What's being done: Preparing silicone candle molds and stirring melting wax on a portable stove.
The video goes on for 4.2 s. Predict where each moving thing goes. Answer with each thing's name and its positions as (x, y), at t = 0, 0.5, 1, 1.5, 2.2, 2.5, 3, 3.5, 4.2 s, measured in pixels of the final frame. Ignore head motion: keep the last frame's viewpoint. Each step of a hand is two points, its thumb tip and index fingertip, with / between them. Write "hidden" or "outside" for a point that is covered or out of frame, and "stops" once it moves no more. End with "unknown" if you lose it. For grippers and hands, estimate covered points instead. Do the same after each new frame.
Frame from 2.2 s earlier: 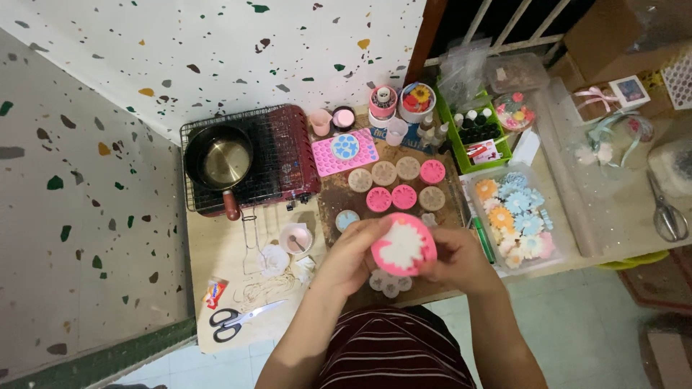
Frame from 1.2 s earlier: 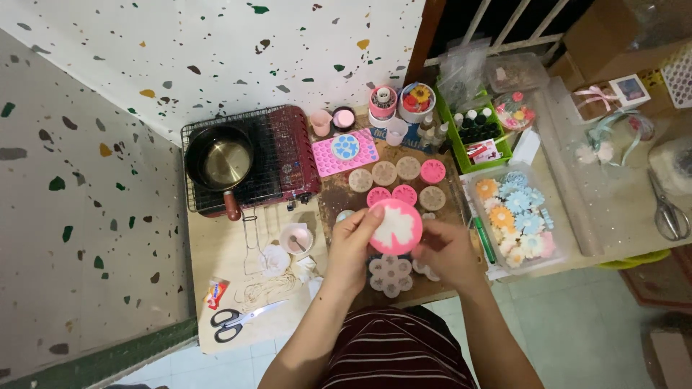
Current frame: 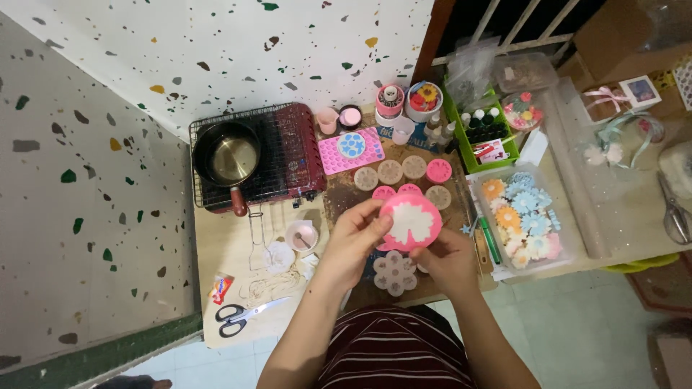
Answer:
round pink silicone mold: (410, 223) (411, 234) (406, 219) (416, 221) (389, 211) (375, 205) (403, 205) (431, 202) (363, 193)
white wax flower: (410, 223) (412, 238) (411, 221) (433, 225) (468, 206) (488, 211) (506, 179) (501, 176) (501, 176)
left hand: (387, 216)/(394, 205) (379, 215)/(394, 216) (384, 217)/(389, 214) (394, 223)/(402, 217) (366, 215)/(374, 211) (355, 211)/(364, 206) (380, 216)/(388, 210) (412, 219)/(413, 212) (367, 256)/(375, 260)
right hand: (410, 253)/(410, 233) (447, 224)/(427, 216) (399, 245)/(433, 204) (405, 237)/(442, 204) (491, 208)/(469, 200) (502, 212)/(491, 217) (510, 175)/(516, 178) (469, 205)/(456, 203) (371, 192)/(368, 182)

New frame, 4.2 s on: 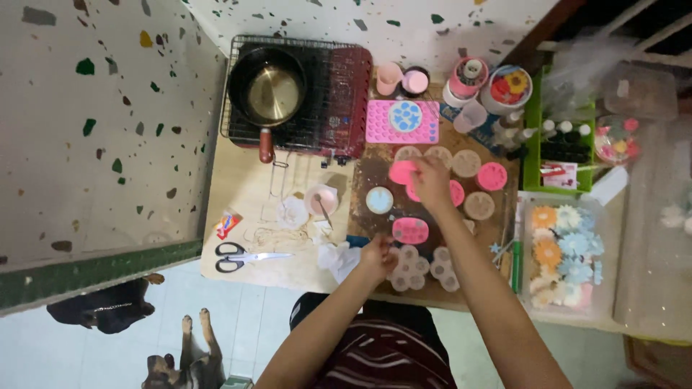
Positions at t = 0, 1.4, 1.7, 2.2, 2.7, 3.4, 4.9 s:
round pink silicone mold: (403, 172) (376, 156) stops
round beige silicone mold: (379, 200) (405, 223) (424, 254) (433, 247) (434, 264) (438, 268) (431, 262)
light blue wax flower: (379, 200) (407, 225) (423, 254) (431, 249) (432, 265) (434, 269) (429, 266)
left hand: (381, 232)/(388, 239) (413, 230)/(413, 217) (436, 263)/(443, 241) (452, 257)/(445, 240) (449, 266)/(457, 254) (451, 257)/(461, 253) (454, 253)/(458, 257)
right hand: (412, 172)/(412, 160) (428, 233)/(430, 220) (450, 252)/(436, 245) (452, 268)/(454, 263) (466, 280)/(447, 267) (456, 296)/(451, 278) (436, 295)/(435, 273)

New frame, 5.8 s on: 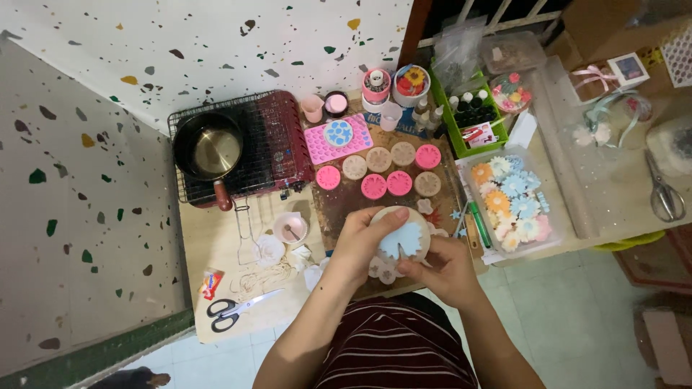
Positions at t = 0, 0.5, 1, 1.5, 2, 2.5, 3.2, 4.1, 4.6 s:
round beige silicone mold: (400, 234) (409, 222) (415, 235) (410, 212) (410, 209) (395, 209) (358, 221) (374, 219) (399, 214)
light blue wax flower: (401, 239) (408, 224) (417, 242) (412, 218) (419, 222) (485, 212) (538, 230) (541, 224) (541, 224)
left hand: (401, 213)/(410, 221) (388, 210)/(396, 210) (388, 215)/(406, 219) (388, 208)/(392, 204) (392, 214)/(399, 204) (372, 211)/(376, 204) (340, 222)/(346, 217) (356, 225)/(360, 218) (364, 207)/(388, 199)
right hand: (403, 268)/(402, 257) (411, 249)/(411, 231) (451, 221)/(422, 218) (424, 232)/(449, 199) (395, 234)/(431, 201) (517, 220)/(465, 191) (551, 236)/(540, 235) (540, 215)/(537, 225) (410, 233)/(414, 227)

